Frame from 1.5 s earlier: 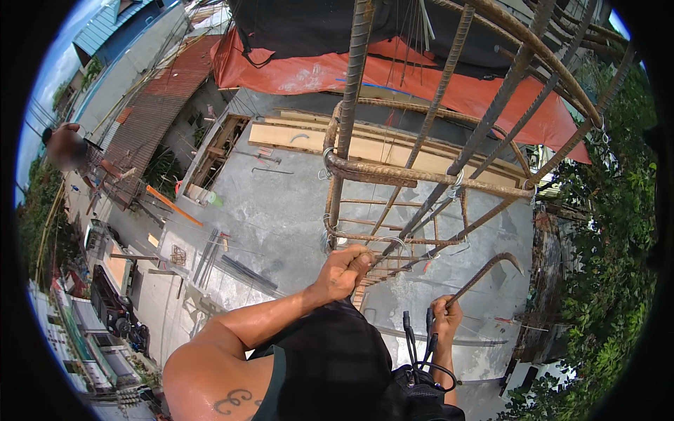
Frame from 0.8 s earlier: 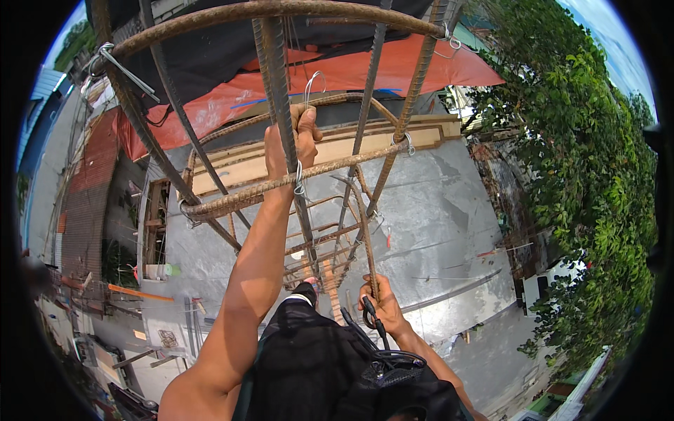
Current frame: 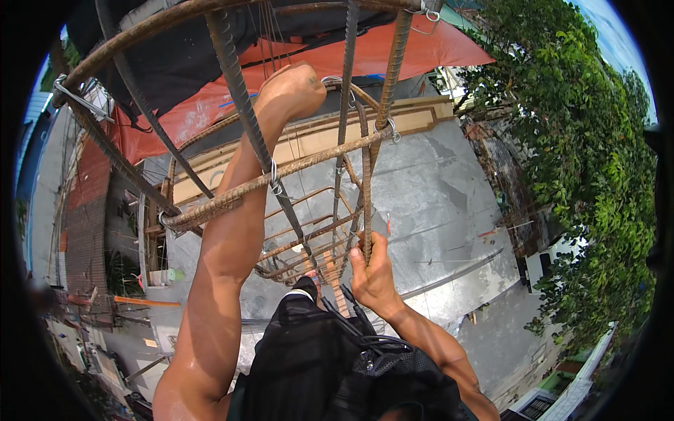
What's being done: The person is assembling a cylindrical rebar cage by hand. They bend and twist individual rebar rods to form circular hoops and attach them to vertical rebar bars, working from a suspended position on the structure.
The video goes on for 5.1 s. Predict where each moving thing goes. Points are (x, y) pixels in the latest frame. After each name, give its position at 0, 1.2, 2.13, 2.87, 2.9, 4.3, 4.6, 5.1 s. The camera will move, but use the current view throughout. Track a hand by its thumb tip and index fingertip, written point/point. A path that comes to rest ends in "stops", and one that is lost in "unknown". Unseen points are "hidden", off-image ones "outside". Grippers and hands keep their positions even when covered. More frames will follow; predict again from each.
hooked rebar tying tool: (366, 184) (356, 196) (360, 197) (359, 200) (360, 202) (367, 197) (365, 195) (359, 185)
silver tie wire: (332, 82) (329, 84) (338, 85) (339, 91) (340, 92) (351, 105) (351, 105) (345, 96)
left hand: (314, 89)/(307, 97) (307, 87)/(301, 92) (315, 101)/(317, 109) (317, 99)/(311, 104) (316, 99)/(310, 104) (362, 119)/(369, 139) (363, 121)/(365, 140) (349, 111)/(349, 132)
right hand: (355, 251)/(362, 236) (366, 240)/(353, 247) (374, 240)/(364, 246) (368, 252)/(359, 259) (369, 250)/(359, 258) (337, 249)/(345, 249) (351, 260)/(350, 252) (373, 240)/(355, 244)

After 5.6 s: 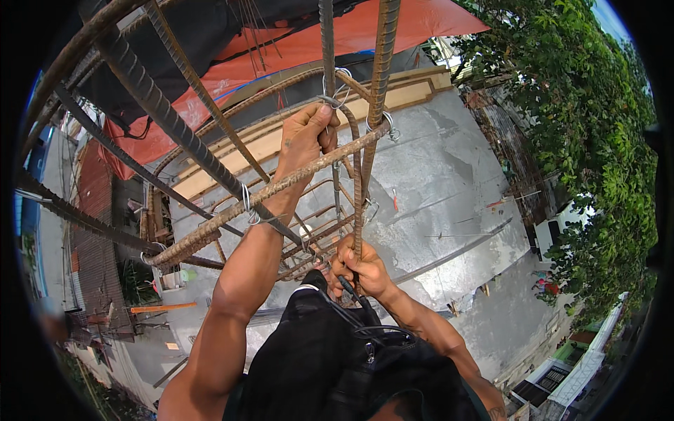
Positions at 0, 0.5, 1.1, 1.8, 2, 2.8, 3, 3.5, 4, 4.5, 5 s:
hooked rebar tying tool: (358, 189) (362, 194) (385, 216) (394, 231) (390, 242) (329, 238) (325, 250) (335, 219) (356, 197) (342, 201) (338, 214)
silver tie wire: (335, 93) (336, 96) (344, 102) (340, 95) (336, 101) (354, 112) (356, 120) (355, 110) (354, 103) hidden hidden
left hand: (325, 103)/(337, 124) (340, 116)/(349, 136) (350, 120)/(361, 134) (334, 87)/(314, 108) (356, 70)/(303, 74) (359, 73)/(331, 91) (359, 75)/(332, 93) (359, 79)/(334, 92) (356, 68)/(332, 86) (337, 68)/(307, 86) (325, 67)/(310, 69)
right hand: (350, 251)/(344, 259) (336, 266)/(341, 267) (382, 286)/(395, 272) (442, 314)/(396, 317) (436, 319)/(395, 326) (334, 318)/(340, 313) (334, 311)/(315, 315) (326, 296)/(327, 291) (338, 269)/(341, 261) (335, 271)/(342, 259) (328, 268)/(339, 250)

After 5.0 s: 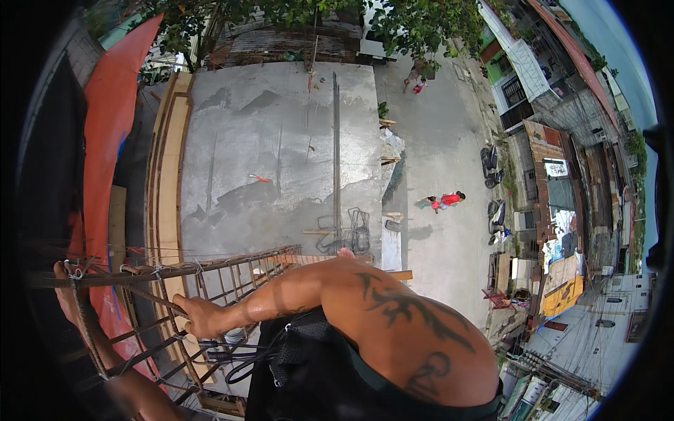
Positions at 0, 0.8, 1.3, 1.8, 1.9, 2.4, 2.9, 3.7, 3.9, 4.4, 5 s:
hooked rebar tying tool: (147, 296) (141, 285) (151, 299) (139, 295) (138, 294) (139, 276) (136, 276) (136, 271) (126, 279) (125, 280) (135, 274)
left hand: (62, 262)/(67, 265) (59, 260)/(77, 280) (59, 262)/(77, 280) (59, 264)/(77, 280) (58, 264)/(77, 279) (58, 262)/(77, 278) (60, 263)/(76, 273) (58, 259)/(75, 274) (55, 263)/(72, 282) (59, 262)/(75, 278) (62, 251)/(74, 263)
right hand: (191, 321)/(180, 305) (199, 309)/(180, 316) (206, 322)/(213, 336) (185, 311)/(194, 329) (185, 311)/(194, 329) (187, 301)/(196, 311) (184, 328)/(188, 325) (183, 330)/(183, 324) (185, 336)/(179, 334) (184, 333)/(186, 330) (182, 325)/(190, 320)

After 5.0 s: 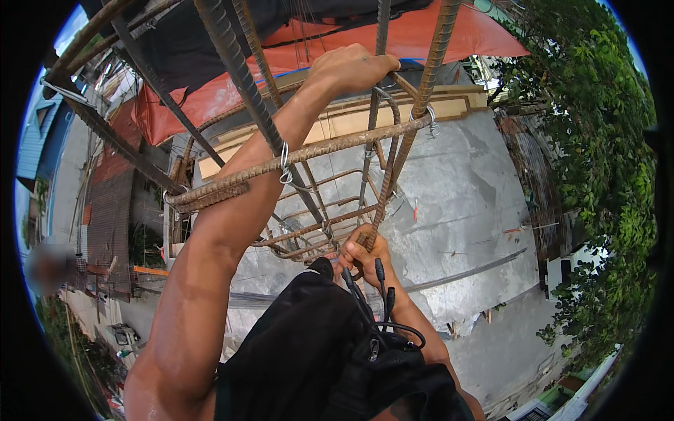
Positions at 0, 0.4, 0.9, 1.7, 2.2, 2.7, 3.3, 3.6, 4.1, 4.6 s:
hooked rebar tying tool: (389, 174) (387, 167) (401, 169) (433, 193) (393, 203) (338, 181) (361, 171) (381, 179) (384, 173) (381, 168)
silver tie wire: (381, 91) (379, 83) (376, 77) (371, 77) (382, 83) (381, 82) (381, 86) (386, 88) (388, 94) (377, 84)
left hand: (400, 65)/(374, 75) (403, 69)/(380, 76) (403, 59)/(369, 76) (391, 28)/(368, 70) (381, 8)/(370, 67) (376, 7)/(368, 69) (396, 54)/(368, 73) (395, 57)/(371, 76) (412, 73)/(370, 87) (276, 126)/(263, 123)
right hand: (348, 240)/(352, 246) (338, 250)/(347, 247) (385, 254)/(396, 246) (469, 258)/(428, 242) (404, 277)/(420, 272) (322, 249)/(320, 247) (333, 248)/(339, 249) (360, 246)/(366, 248) (369, 247)/(368, 243) (368, 233)/(369, 230)

